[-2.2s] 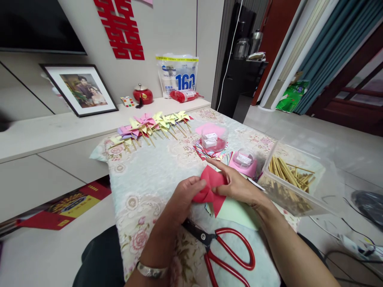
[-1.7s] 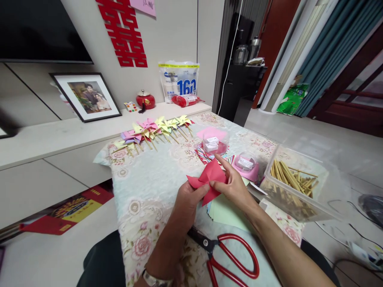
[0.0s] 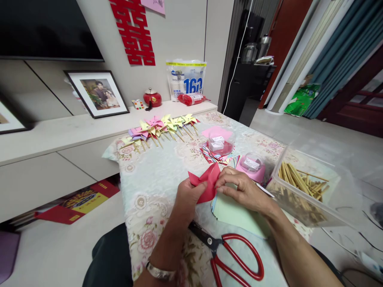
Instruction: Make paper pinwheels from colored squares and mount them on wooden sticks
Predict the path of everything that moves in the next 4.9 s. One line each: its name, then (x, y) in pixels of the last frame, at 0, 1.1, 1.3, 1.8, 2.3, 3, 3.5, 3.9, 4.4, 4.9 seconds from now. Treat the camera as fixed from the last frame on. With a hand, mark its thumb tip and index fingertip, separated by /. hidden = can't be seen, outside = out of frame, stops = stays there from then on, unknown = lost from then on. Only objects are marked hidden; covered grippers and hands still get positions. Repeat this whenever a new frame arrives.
red paper pinwheel: (206, 183) (209, 188) (209, 188) (209, 189) (210, 190) (218, 201) (219, 202) (218, 199) (217, 181) (214, 181)
left hand: (211, 183)/(208, 182) (215, 188)/(211, 188) (214, 188)/(211, 188) (217, 189)/(214, 188) (218, 190)/(216, 189) (223, 200)/(222, 200) (223, 205)/(221, 203) (224, 199)/(223, 194) (220, 189)/(218, 181) (218, 182)/(216, 182)
right hand: (217, 188)/(216, 192) (220, 192)/(221, 195) (221, 192)/(222, 195) (221, 192)/(222, 196) (221, 193)/(221, 196) (223, 199)/(214, 167) (227, 203)/(209, 175) (227, 201)/(209, 171) (222, 185)/(219, 155) (216, 185)/(215, 158)

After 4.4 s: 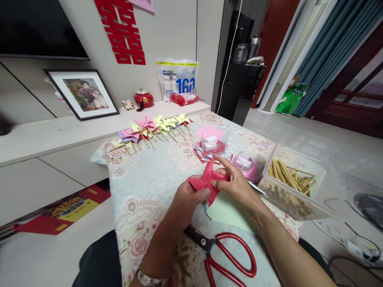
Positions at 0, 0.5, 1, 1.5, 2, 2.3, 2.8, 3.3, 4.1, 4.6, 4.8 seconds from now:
red paper pinwheel: (209, 182) (206, 182) (205, 184) (203, 184) (198, 183) (198, 184) (199, 186) stops
left hand: (211, 190)/(210, 182) (210, 182)/(209, 182) (208, 184)/(206, 185) (207, 183)/(205, 181) (200, 181)/(200, 176) (203, 182)/(201, 181) (206, 184)/(204, 183) (206, 186)/(203, 187) (208, 187)/(203, 189) (207, 187)/(203, 190) (207, 186)/(204, 187)
right hand: (214, 185)/(211, 155) (208, 185)/(208, 158) (208, 180)/(206, 161) (209, 181)/(206, 166) (218, 187)/(209, 183) (213, 190)/(210, 191) (212, 189)/(212, 193) (212, 187)/(210, 192) (212, 187)/(210, 193) (211, 188)/(210, 193) (211, 183)/(212, 186)

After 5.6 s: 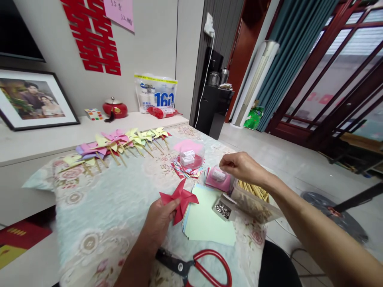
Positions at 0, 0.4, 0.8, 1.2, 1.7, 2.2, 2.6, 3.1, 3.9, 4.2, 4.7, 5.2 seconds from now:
red paper pinwheel: (180, 199) (179, 201) (180, 201) (180, 201) (179, 199) (173, 195) (169, 194) (171, 194) (176, 195) (179, 197) (184, 200) (185, 202)
left hand: (184, 199)/(180, 197) (183, 201)/(180, 200) (183, 201)/(181, 198) (183, 201)/(179, 201) (182, 199)/(182, 197) (177, 195)/(172, 196) (173, 194)/(166, 199) (175, 194)/(168, 197) (180, 195)/(174, 198) (182, 196)/(180, 198) (188, 199)/(185, 203) (189, 202)/(187, 205)
right hand: (226, 168)/(223, 172) (232, 208)/(228, 214) (226, 208)/(222, 211) (226, 204)/(225, 208) (201, 212)/(202, 211) (193, 199)/(198, 203) (184, 226)/(182, 234) (194, 234)/(185, 237) (223, 200)/(224, 209) (204, 202)/(203, 207) (192, 201)/(191, 209) (188, 202)/(190, 207)

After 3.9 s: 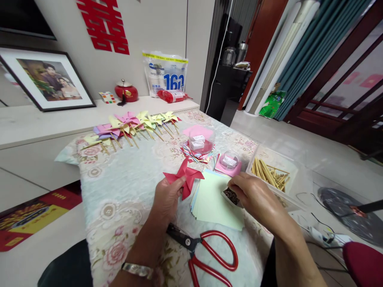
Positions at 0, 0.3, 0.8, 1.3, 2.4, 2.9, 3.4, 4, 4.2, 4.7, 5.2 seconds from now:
red paper pinwheel: (185, 177) (188, 179) (193, 183) (194, 185) stops
left hand: (189, 177)/(183, 179) (191, 178)/(189, 181) (197, 182)/(194, 186) (199, 184)/(196, 187) (198, 186)/(194, 188) (197, 187)/(195, 188) (198, 186)/(195, 189) (198, 187)/(194, 190) (199, 187)/(195, 190) (199, 187)/(195, 192) (198, 186)/(193, 189)
right hand: (234, 187)/(235, 195) (214, 186)/(213, 190) (201, 183)/(200, 192) (197, 185)/(199, 190) (201, 184)/(200, 190) (201, 184)/(201, 190) (199, 185)/(202, 171) (200, 185)/(202, 166) (199, 185)/(202, 166) (199, 186)/(200, 170) (198, 185)/(199, 169)

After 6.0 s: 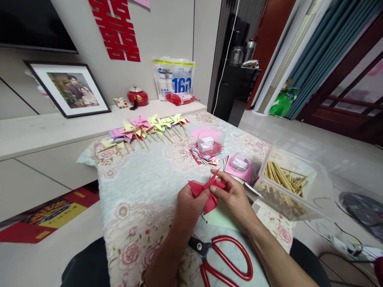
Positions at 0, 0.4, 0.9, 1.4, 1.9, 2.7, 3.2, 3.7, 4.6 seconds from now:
red paper pinwheel: (207, 191) (208, 189) (206, 190) (208, 193) (210, 191) hidden hidden (223, 186) (228, 195)
wooden stick: hidden hidden hidden hidden hidden hidden hidden (281, 160) (210, 197)
left hand: (211, 189)/(207, 192) (215, 188)/(211, 185) (211, 189)/(205, 188) (216, 192)/(209, 189) (193, 169)/(181, 162) (297, 181)/(293, 184) (301, 182)/(294, 186) (289, 130)/(281, 118) (215, 180)/(212, 173)
right hand: (210, 187)/(210, 172) (210, 187)/(209, 174) (212, 186)/(210, 186) (212, 193)/(217, 198) (214, 193)/(225, 197) unknown

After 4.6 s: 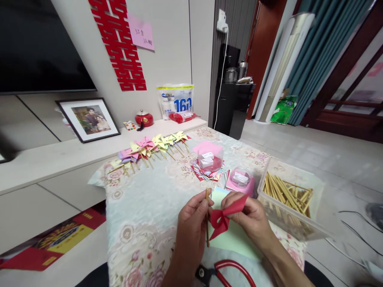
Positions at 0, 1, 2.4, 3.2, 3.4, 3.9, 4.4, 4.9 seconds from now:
red paper pinwheel: (224, 215) (228, 219) (234, 216) (231, 217) (231, 218) (231, 221) stops
wooden stick: (208, 217) (216, 206) (222, 208) stops
left hand: (211, 200)/(209, 192) (219, 205)/(219, 199) (221, 211)/(228, 204) (215, 217)/(229, 204) (214, 220)/(228, 204) (213, 225)/(227, 208) stops
right hand: (228, 210)/(226, 212) (234, 210)/(226, 214) (235, 206)/(228, 210) (236, 207)/(227, 212) (237, 207)/(227, 212) (237, 210)/(227, 213) stops

